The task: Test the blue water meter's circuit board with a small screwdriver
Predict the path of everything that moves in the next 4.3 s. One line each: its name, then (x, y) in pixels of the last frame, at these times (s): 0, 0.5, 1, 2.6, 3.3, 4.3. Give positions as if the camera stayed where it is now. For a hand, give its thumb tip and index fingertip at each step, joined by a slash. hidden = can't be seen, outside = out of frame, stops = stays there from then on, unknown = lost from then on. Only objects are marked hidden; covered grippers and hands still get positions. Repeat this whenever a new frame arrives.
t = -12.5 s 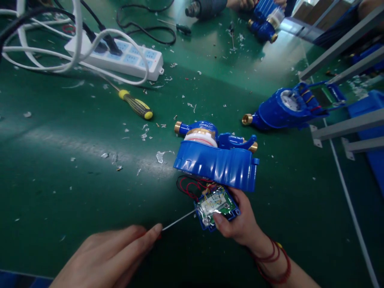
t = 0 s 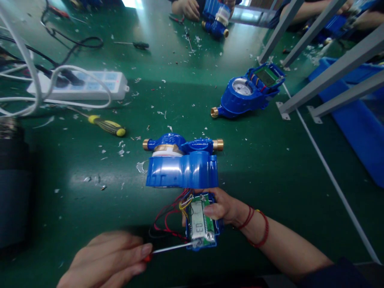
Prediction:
small red-handled screwdriver: hidden (153, 252) (150, 239) hidden (163, 240) (165, 244)
green circuit board in blue housing: (202, 221) (201, 221) (199, 222) (206, 216) stops
right hand: (206, 217)/(185, 204) (204, 219)/(187, 208) (208, 252)/(183, 201) (205, 248)/(200, 194) (209, 252)/(198, 195) (210, 253)/(200, 195)

